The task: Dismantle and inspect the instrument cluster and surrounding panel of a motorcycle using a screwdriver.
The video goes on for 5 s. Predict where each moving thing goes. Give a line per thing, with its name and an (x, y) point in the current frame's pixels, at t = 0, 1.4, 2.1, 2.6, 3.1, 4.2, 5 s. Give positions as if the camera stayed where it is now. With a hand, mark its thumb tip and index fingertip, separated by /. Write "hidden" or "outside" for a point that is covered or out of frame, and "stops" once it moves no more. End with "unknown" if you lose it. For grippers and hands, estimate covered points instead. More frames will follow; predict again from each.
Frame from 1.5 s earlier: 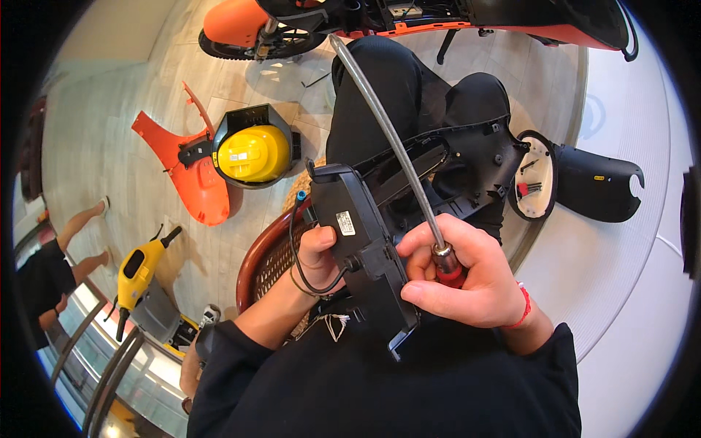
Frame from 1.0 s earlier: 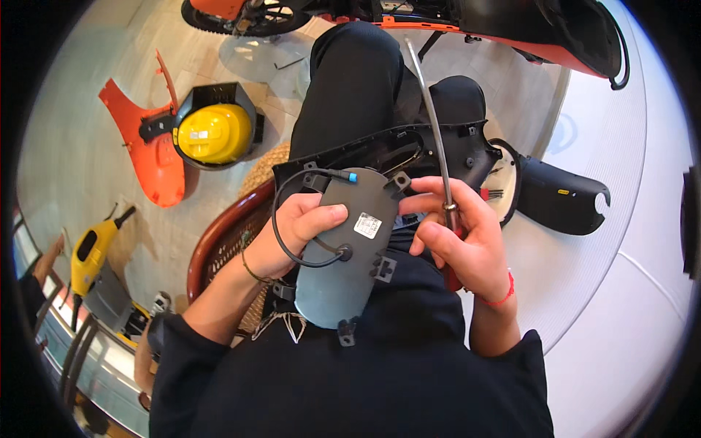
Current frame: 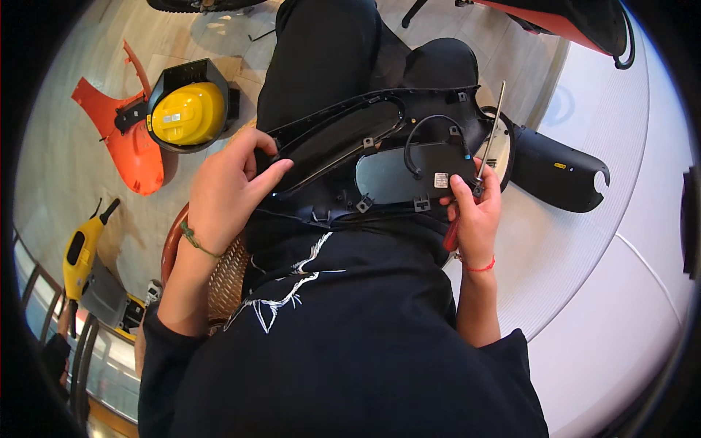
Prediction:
red-handled screwdriver: (483, 166) (450, 143) (463, 144) (464, 144) (444, 142) (449, 141) (370, 135)
black instrument cluster with cable: (416, 175) (382, 161) (389, 173) (389, 167) (377, 161) (377, 161) (367, 162)
large black plastic surround panel: (367, 164) (367, 164) (367, 164) (367, 164) (354, 155) stops
glossy black oval cover: (332, 142) (314, 80) (332, 73) (332, 71) (334, 70) (331, 77) (331, 77)
left hand: (280, 166)/(267, 154) (251, 100)/(244, 94) (274, 87)/(264, 82) (273, 92)/(264, 84) (274, 95)/(266, 85) (311, 182)/(317, 191) (308, 186)/(311, 186)
right hand: (456, 176)/(467, 160) (426, 162)/(440, 150) (436, 153)/(447, 151) (434, 161)/(448, 157) (431, 171)/(445, 162) (436, 186)/(443, 179) (379, 163)/(390, 162)

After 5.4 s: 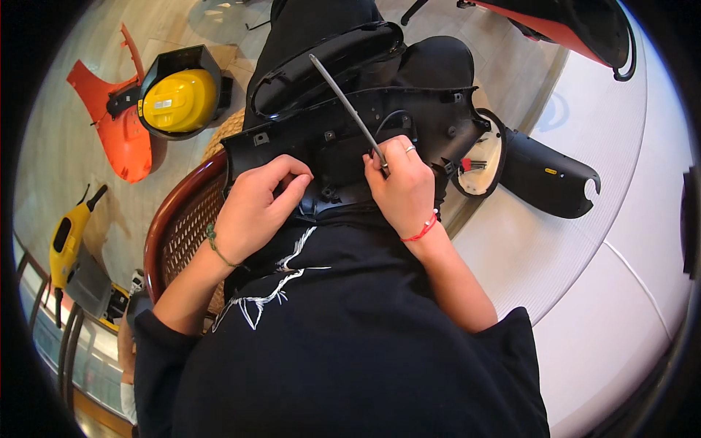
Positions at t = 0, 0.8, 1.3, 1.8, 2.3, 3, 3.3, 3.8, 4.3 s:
red-handled screwdriver: (363, 127) (363, 124) (370, 126) (482, 133) (449, 135) (445, 140) (452, 138) (449, 135) (443, 130)
left hand: (303, 182)/(304, 178) (304, 182)/(303, 177) (305, 183)/(305, 180) (305, 183)/(305, 178) (302, 180)/(302, 175) (299, 178)/(295, 173) (299, 181)/(296, 176) (307, 195)/(296, 185) (312, 191)/(292, 184)
right hand: (371, 156)/(382, 160) (372, 153)/(383, 157) (373, 162)/(387, 160) (457, 158)/(468, 160) (429, 167)/(447, 160) (415, 174)/(436, 165) (421, 174)/(436, 166) (422, 174)/(437, 165) (423, 169)/(436, 161)

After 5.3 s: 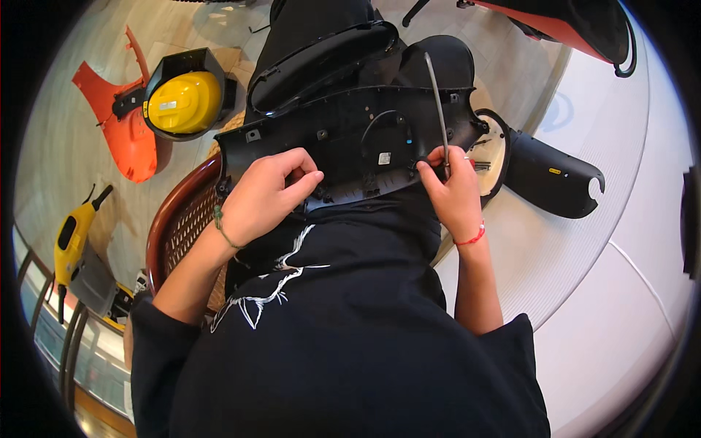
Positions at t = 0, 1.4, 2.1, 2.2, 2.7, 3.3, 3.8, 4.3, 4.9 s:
red-handled screwdriver: (444, 131) (359, 167) (397, 237) (391, 235) (387, 232) (380, 228) (390, 225) (472, 221) (439, 240)
small black screw: hidden (309, 198) (303, 179) (295, 179) (294, 171) (288, 167) (266, 157) (322, 174) (327, 189)
left hand: (318, 178)/(309, 180) (297, 174)/(333, 168) (288, 163)/(303, 165) (285, 162)/(301, 166) (280, 160)/(294, 163) (272, 158)/(289, 159) (251, 149)/(267, 149) (312, 162)/(319, 167) (319, 190)/(323, 186)
right hand: (424, 165)/(437, 158) (379, 229)/(375, 203) (451, 297)/(432, 260) (448, 295)/(428, 258) (445, 293)/(424, 253) (436, 289)/(415, 251) (483, 327)/(486, 287) (594, 298)/(613, 254) (505, 281)/(537, 274)

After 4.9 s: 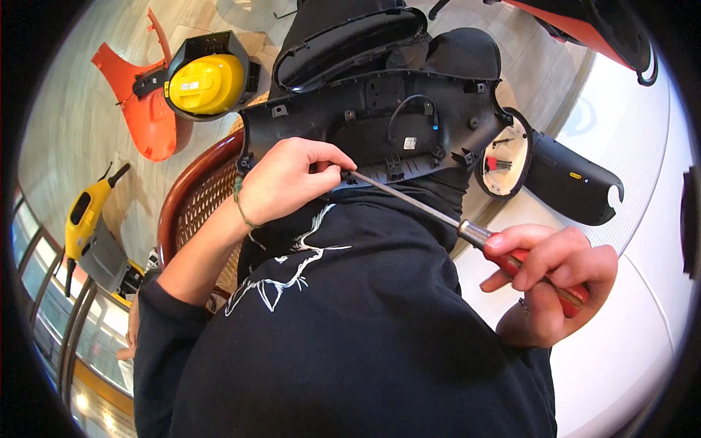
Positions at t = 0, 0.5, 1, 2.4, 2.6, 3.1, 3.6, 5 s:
red-handled screwdriver: (466, 229) (436, 232) (394, 240) (406, 243) (404, 244) (396, 242) (394, 237) (402, 241)
small black screw: (350, 172) (346, 173) (336, 160) hidden hidden hidden hidden hidden
left hand: (342, 172)/(347, 169) (333, 177)/(341, 169) (302, 186)/(316, 190) (217, 90)/(232, 94) (218, 92)/(233, 96) (219, 92)/(235, 95) (221, 92)/(238, 95) (225, 93)/(239, 95)
right hand: (528, 278)/(561, 272) (463, 300)/(473, 292) (419, 319)/(417, 327) (432, 309)/(451, 281) (443, 318)/(432, 309) (447, 306)/(435, 304) (444, 311)/(455, 303) (440, 314)/(458, 293)

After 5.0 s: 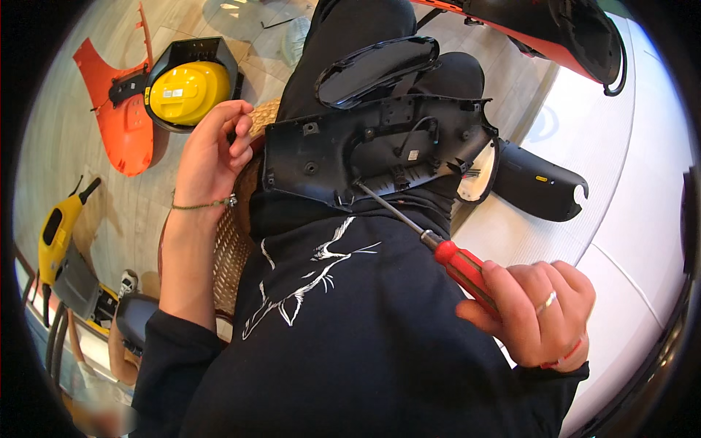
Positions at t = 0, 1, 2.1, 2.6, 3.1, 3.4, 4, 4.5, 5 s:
red-handled screwdriver: (433, 240) (432, 237) (436, 232) (435, 238) (437, 239) (434, 234) (434, 239) (497, 231) (499, 204)
left hand: (232, 106)/(244, 109) (232, 110)/(245, 113) (236, 111)/(248, 114) (235, 111)/(247, 113) (234, 113)/(248, 114) (234, 115)/(250, 104) (231, 113)/(239, 99) (214, 110)/(219, 99) (314, 165)/(319, 150)
right hand: (470, 293)/(486, 272) (479, 284)/(493, 268) (474, 288)/(496, 256) (474, 301)/(486, 277) (477, 292)/(482, 273) (478, 278)/(485, 258) (452, 290)/(472, 273) (526, 268)/(557, 250) (540, 231)/(560, 216)

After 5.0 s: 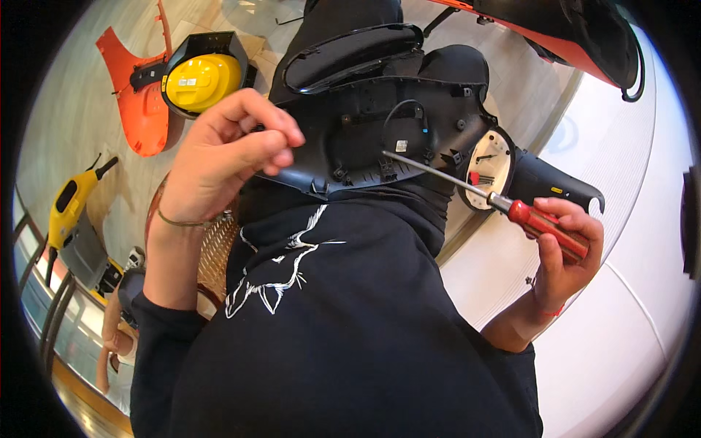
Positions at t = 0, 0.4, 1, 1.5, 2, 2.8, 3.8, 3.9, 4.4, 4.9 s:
red-handled screwdriver: (491, 198) (491, 196) (487, 198) (486, 199) (482, 200) (477, 193) (494, 216) (489, 219) (469, 221) (466, 218)
small black screw: hidden (358, 145) (371, 148) (368, 147) (365, 151) (356, 141) (391, 162) (387, 166) stops
left hand: (271, 138)/(279, 124) (348, 146)/(359, 136) (364, 139)/(369, 138) (358, 138)/(366, 137) (358, 142)/(365, 142) (350, 134)/(356, 130) (390, 159)/(392, 160) (387, 162)/(387, 161) (375, 169)/(377, 164) (377, 169)/(381, 162)
right hand: (539, 233)/(564, 218) (570, 232)/(575, 215) (571, 237)/(576, 220) (570, 239)/(575, 221) (566, 236)/(571, 218) (554, 235)/(558, 217) (551, 253)/(565, 236) (537, 253)/(555, 235) (476, 258)/(522, 247) (462, 253)/(508, 239)

